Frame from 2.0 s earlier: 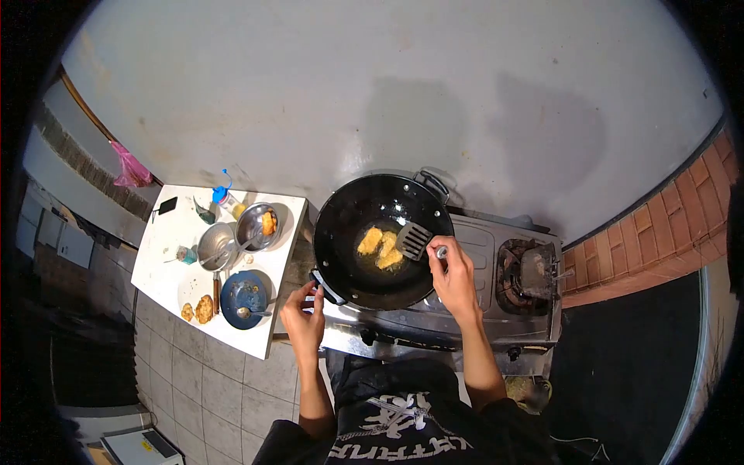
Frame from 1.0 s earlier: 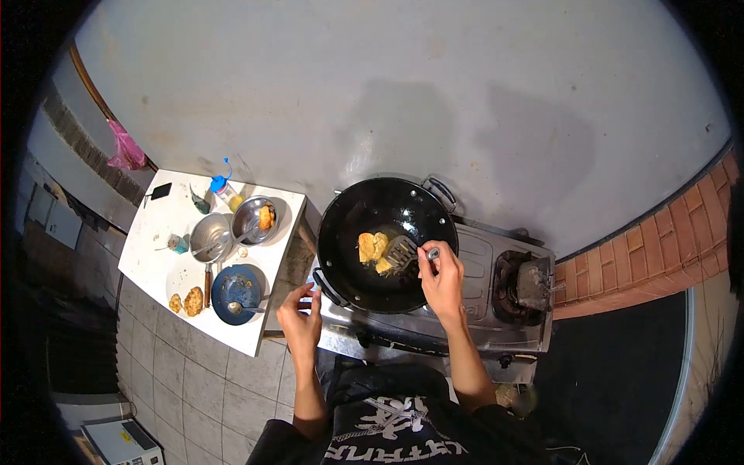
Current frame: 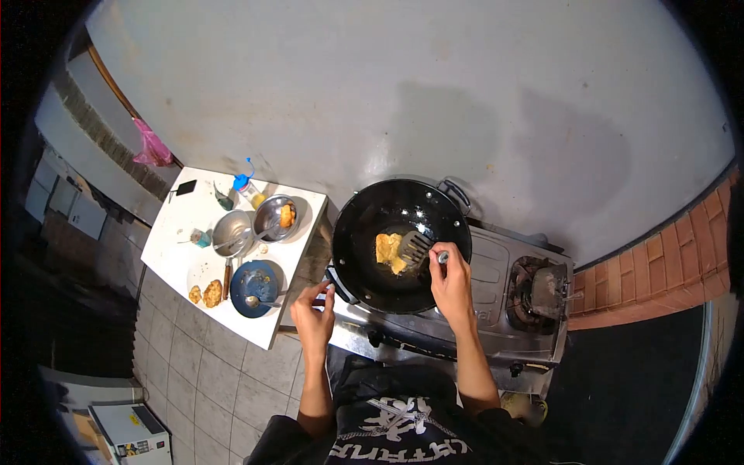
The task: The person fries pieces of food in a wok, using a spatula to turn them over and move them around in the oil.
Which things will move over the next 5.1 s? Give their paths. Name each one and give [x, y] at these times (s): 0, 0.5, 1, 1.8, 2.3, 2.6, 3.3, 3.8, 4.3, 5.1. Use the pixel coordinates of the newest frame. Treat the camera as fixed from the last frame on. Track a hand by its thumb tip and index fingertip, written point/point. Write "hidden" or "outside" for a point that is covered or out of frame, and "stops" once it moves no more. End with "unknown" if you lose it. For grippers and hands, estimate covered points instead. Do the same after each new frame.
slotted spatula: [415, 248] [420, 248] [420, 249] [421, 252] [416, 246] [417, 249] [401, 254] [414, 257] [407, 255] [404, 260]
oblong golden fritter: [384, 248] [384, 248] [384, 248] [384, 248] [388, 253] [393, 253] [383, 260] stops
small golden fritter: [398, 265] [398, 265] [398, 265] [398, 265] [409, 265] [415, 265] [418, 255] [414, 257] [409, 253] [411, 242]
right hand: [431, 255]/[436, 250] [435, 256]/[441, 253] [425, 262]/[432, 258] [426, 270]/[433, 263] [421, 266]/[427, 258] [424, 267]/[429, 261] [417, 277]/[422, 273] [424, 277]/[429, 271] [421, 278]/[427, 272] [412, 283]/[418, 278]

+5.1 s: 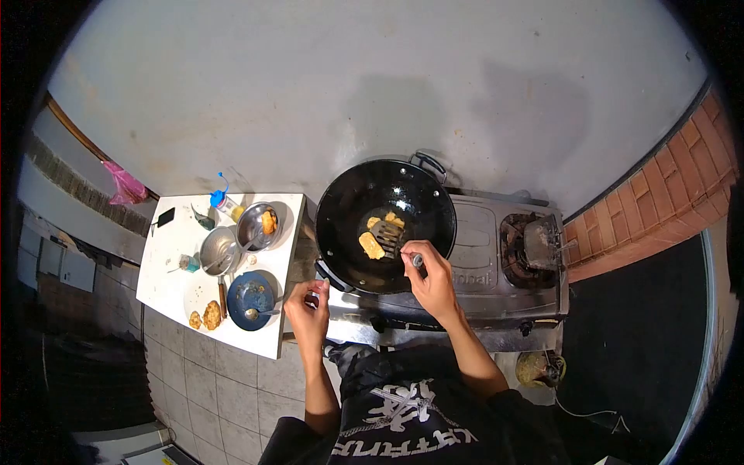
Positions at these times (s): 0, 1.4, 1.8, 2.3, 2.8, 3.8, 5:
slotted spatula: [389, 237] [373, 237] [368, 233] [355, 237] [376, 234] stops
left hand: [326, 282]/[321, 285] [331, 285]/[325, 286] [323, 282]/[319, 284] [312, 275]/[309, 275] [325, 275]/[322, 277] stops
right hand: [402, 258]/[407, 252] [393, 275]/[396, 258] [384, 276]/[380, 264] [386, 267]/[386, 259] [408, 247]/[410, 243] [393, 242]/[394, 242] [398, 250]/[394, 237]

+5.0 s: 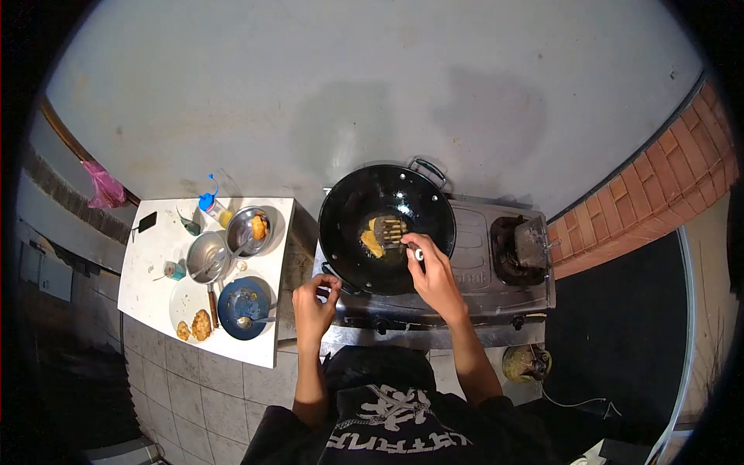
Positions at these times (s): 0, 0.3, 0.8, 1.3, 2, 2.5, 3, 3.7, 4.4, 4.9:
slotted spatula: [391, 232] [383, 229] [389, 233] [401, 227] [424, 226] [414, 235] [399, 231] [394, 233] [396, 227] [383, 228]
irregular golden fritter: [374, 224] [375, 224] [376, 225] [378, 226] [378, 226] [378, 226] [370, 229] [366, 233] [367, 230] [360, 235]
small golden fritter: [394, 227] [397, 228] [396, 230] [398, 230] [397, 232] [397, 232] [385, 227] [381, 225] [384, 222] [374, 225]
right hand: [411, 251]/[408, 239] [406, 246]/[402, 235] [408, 242]/[407, 233] [439, 233]/[437, 229] [452, 230]/[453, 229] [428, 222]/[432, 221] [436, 220]/[434, 220] [442, 216]/[437, 217] [440, 210]/[437, 210] [401, 210]/[405, 208]

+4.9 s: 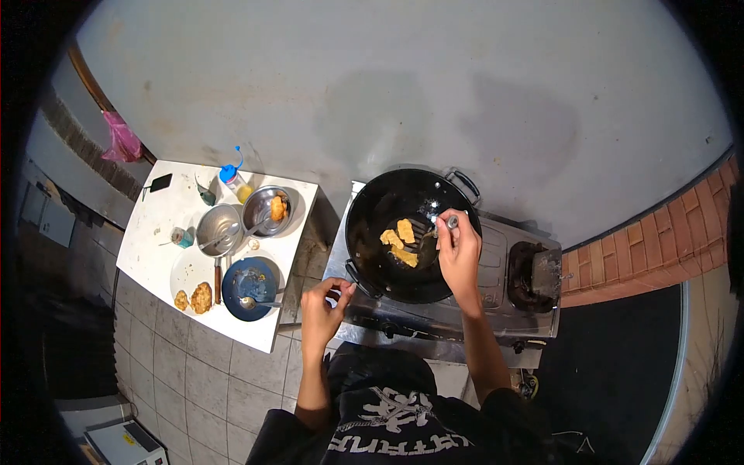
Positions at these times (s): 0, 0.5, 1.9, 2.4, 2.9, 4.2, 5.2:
slotted spatula: [417, 236] [403, 229] [442, 242] [441, 236] [440, 234] [440, 224] [436, 225]
small golden fritter: [406, 230] [388, 216] [410, 226] [410, 226] [410, 226] [414, 228] [412, 231]
right hand: [438, 221]/[442, 220] [423, 212]/[429, 210] [473, 234]/[473, 233] [485, 235]/[483, 234] [461, 242]/[463, 238] [462, 231]/[464, 228] [463, 237]/[465, 234]

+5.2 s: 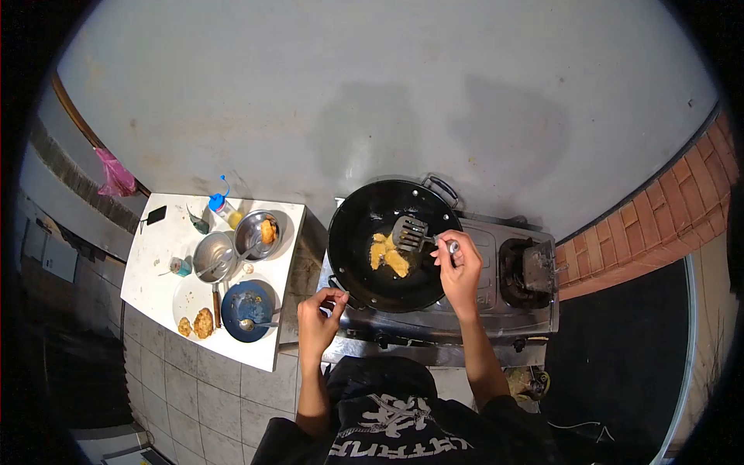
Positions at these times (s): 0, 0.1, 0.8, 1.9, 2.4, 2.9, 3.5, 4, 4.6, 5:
slotted spatula: [410, 234] [413, 236] [417, 266] [414, 252] [418, 263] [414, 268] [416, 266] [411, 269] [427, 266] [432, 252]
irregular golden fritter: [377, 253] [377, 253] [377, 253] [377, 253] [377, 253] [377, 253] [377, 253] [377, 253] [385, 264] [390, 267]
right hand: [439, 242]/[441, 239] [447, 242]/[448, 240] [448, 270]/[449, 265] [472, 252]/[468, 250] [479, 261]/[477, 260] [469, 265]/[467, 266] [460, 264]/[459, 266] [453, 267]/[450, 269] stops

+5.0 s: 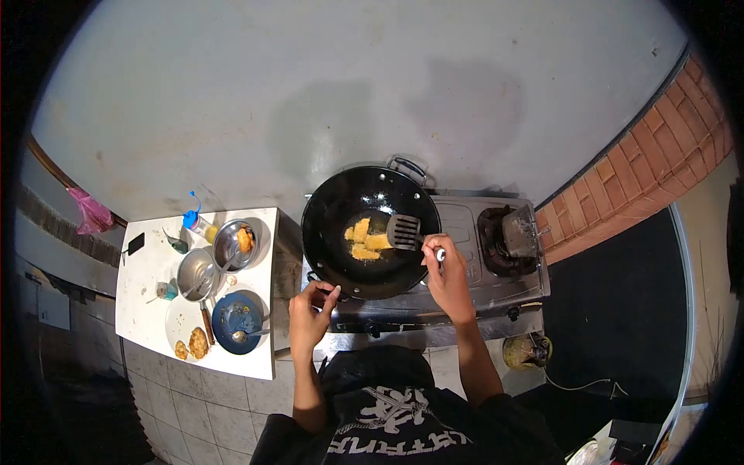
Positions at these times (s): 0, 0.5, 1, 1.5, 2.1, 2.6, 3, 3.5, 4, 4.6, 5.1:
slotted spatula: [405, 232] [401, 227] [391, 241] [390, 239] [388, 239] [387, 240] [389, 236] [396, 220] [422, 217] [427, 222] [415, 222]
oblong golden fritter: [378, 241] [375, 238] [375, 236] [374, 229] [375, 227] [374, 225] [375, 221] [387, 235] [406, 228] [416, 231] [402, 235]
right hand: [426, 248]/[428, 246] [415, 246]/[421, 244] [435, 239]/[433, 239] [431, 231]/[430, 234] [423, 237]/[428, 237] [422, 239]/[427, 239] [420, 241]/[426, 239] [423, 225]/[424, 222] [434, 219]/[437, 214] [442, 216]/[443, 216] [432, 218]/[431, 218]

